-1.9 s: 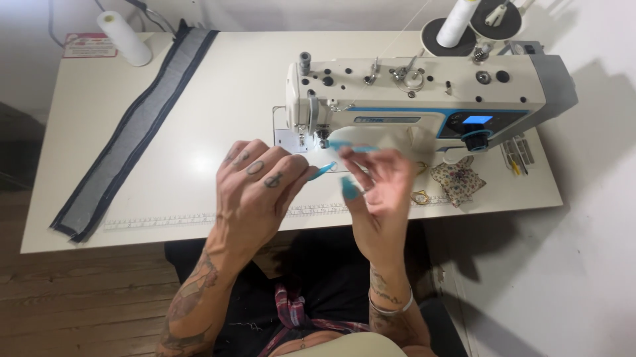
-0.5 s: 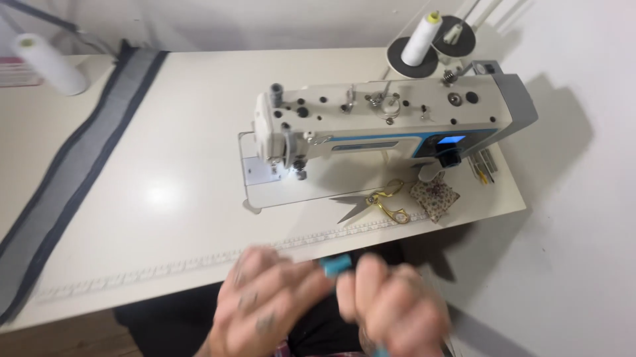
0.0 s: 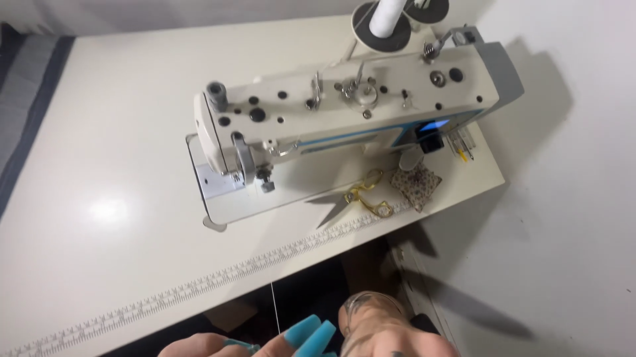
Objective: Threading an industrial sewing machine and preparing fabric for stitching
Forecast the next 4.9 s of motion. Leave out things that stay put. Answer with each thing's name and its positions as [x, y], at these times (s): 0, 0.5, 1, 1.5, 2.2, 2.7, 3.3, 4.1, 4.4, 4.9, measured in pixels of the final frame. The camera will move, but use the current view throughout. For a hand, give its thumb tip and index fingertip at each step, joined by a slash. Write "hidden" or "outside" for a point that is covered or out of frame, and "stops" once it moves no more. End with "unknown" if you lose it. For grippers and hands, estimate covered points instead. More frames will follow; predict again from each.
white sewing thread: [275, 307] [294, 242] [277, 166] [225, 187] [214, 194] [213, 190] [218, 187] [212, 188] [221, 184] [225, 181]
left hand: [316, 334]/[314, 311] [272, 267]/[274, 246] [249, 219]/[257, 215] [174, 247]/[176, 235] [151, 252]/[151, 239] [141, 254]/[147, 236] [146, 248]/[151, 234] [148, 248]/[154, 235] [164, 240]/[163, 227] [167, 236]/[167, 223]
right hand: [368, 312]/[357, 350] [360, 247]/[354, 258] [283, 153]/[295, 171] [246, 169]/[266, 165] [265, 165]/[257, 162] [272, 171]/[262, 166] [277, 168]/[265, 161] [265, 163]/[261, 165] [263, 157]/[264, 160] [260, 152]/[271, 155]

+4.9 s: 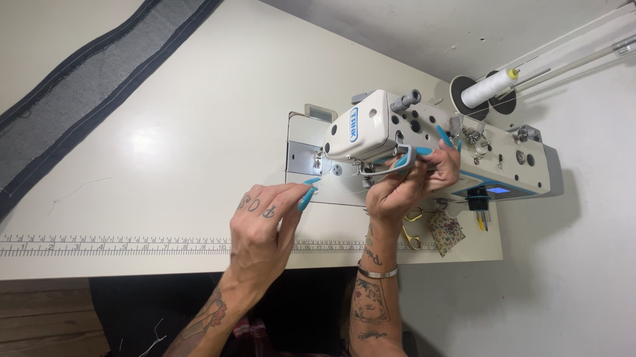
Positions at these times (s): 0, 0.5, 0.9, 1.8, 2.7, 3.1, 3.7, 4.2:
white sewing thread: [366, 173] [380, 159] [386, 153] [401, 154] [399, 154] [397, 155] [359, 163] [329, 182]
left hand: [303, 197]/[314, 187] [349, 167]/[352, 157] [357, 151]/[378, 136] [398, 155]/[375, 115] [395, 151]/[357, 101] [390, 148]/[369, 101] [361, 176]/[334, 133] [255, 191]/[286, 195]
right hand: [402, 162]/[394, 167] [391, 157]/[405, 157] [389, 164]/[409, 165] [392, 153]/[423, 168] [381, 152]/[414, 161] [388, 165]/[414, 163] [387, 165]/[410, 161] [408, 188]/[444, 180]

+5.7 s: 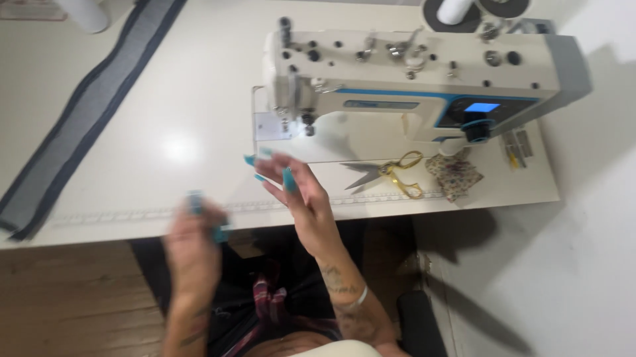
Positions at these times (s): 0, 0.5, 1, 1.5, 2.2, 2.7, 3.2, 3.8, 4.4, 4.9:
white sewing thread: [248, 183] [194, 204] [260, 111] [289, 99] [285, 144] [277, 139] [279, 116] [290, 127] [279, 123] [289, 123]
left hand: [193, 207]/[208, 219] [135, 205]/[163, 213] [249, 72]/[248, 82] [276, 46]/[280, 49] [273, 49]/[286, 50] [239, 87]/[232, 106] [266, 68]/[249, 85] [278, 67]/[263, 87] [272, 68]/[267, 89] [283, 78]/[272, 88]
right hand: [288, 178]/[271, 160] [224, 195]/[217, 215] [268, 149]/[259, 161] [289, 142]/[279, 148] [298, 192]/[285, 199] [287, 161]/[279, 167] [282, 145]/[274, 138] [293, 155]/[288, 148] [280, 149]/[272, 146] [286, 151]/[285, 140]

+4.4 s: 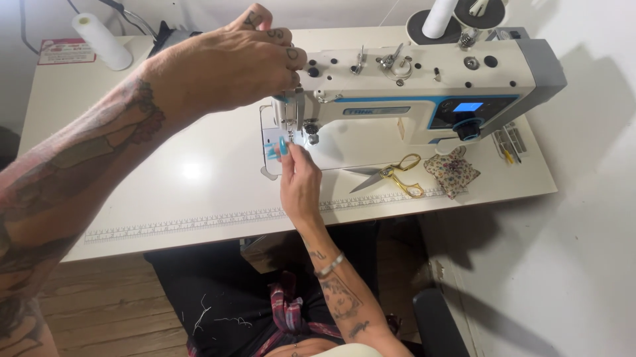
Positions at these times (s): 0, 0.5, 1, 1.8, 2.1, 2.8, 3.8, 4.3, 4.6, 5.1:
white sewing thread: [285, 127] [294, 127] [286, 175] [295, 189] [283, 172] [287, 134] [290, 143] [291, 136] [295, 139] [290, 135]
left hand: [277, 79]/[273, 97] [287, 86]/[277, 95] [261, 116]/[275, 103] [296, 208]/[303, 220] [244, 200]/[271, 159] [263, 132]/[262, 130] [259, 128]/[259, 138] [258, 123]/[257, 131] [260, 122]/[255, 130] [264, 117]/[255, 123]
right hand: [287, 151]/[279, 150] [292, 154]/[291, 145] [282, 226]/[282, 219] [301, 180]/[300, 165] [285, 186]/[280, 189] [293, 145]/[291, 154] [304, 165]/[308, 161] [303, 150]/[302, 166] [311, 151]/[311, 168] [306, 150]/[311, 164]

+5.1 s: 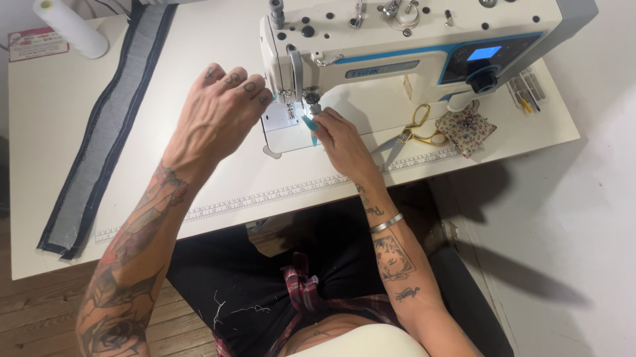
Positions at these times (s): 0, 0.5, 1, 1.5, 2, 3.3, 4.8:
left hand: [263, 94]/[253, 102] [266, 96]/[255, 106] [275, 101]/[271, 104] [280, 102]/[274, 109] [288, 106]/[281, 121] [294, 110]/[289, 116] [263, 105]/[261, 108]
right hand: [311, 125]/[317, 140] [313, 125]/[321, 142] [303, 117]/[306, 134] [296, 125]/[301, 131] [291, 119]/[293, 133] [294, 143]/[287, 155] [314, 113]/[316, 108]

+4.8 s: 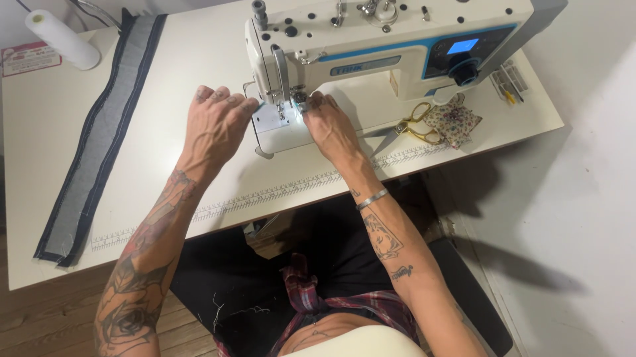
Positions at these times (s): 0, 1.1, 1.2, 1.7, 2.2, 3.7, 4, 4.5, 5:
white sewing thread: [283, 106] [298, 126] [305, 131] [318, 160] [299, 155] [305, 218] [303, 241] [298, 205] [316, 175]
left hand: [252, 108]/[250, 110] [257, 119]/[263, 116] [265, 130]/[274, 125] [304, 136]/[321, 137] [300, 181]/[318, 193] [312, 237]/[322, 257] [312, 255]/[299, 275] [234, 214]/[234, 197] [311, 186]/[317, 179]
right hand: [304, 115]/[305, 109] [316, 151]/[315, 154] [329, 153]/[328, 152] [341, 196]/[346, 174] [591, 18]/[562, 31] [577, 90]/[551, 87] [310, 267]/[277, 233] [301, 211]/[305, 217] [304, 148]/[312, 169]

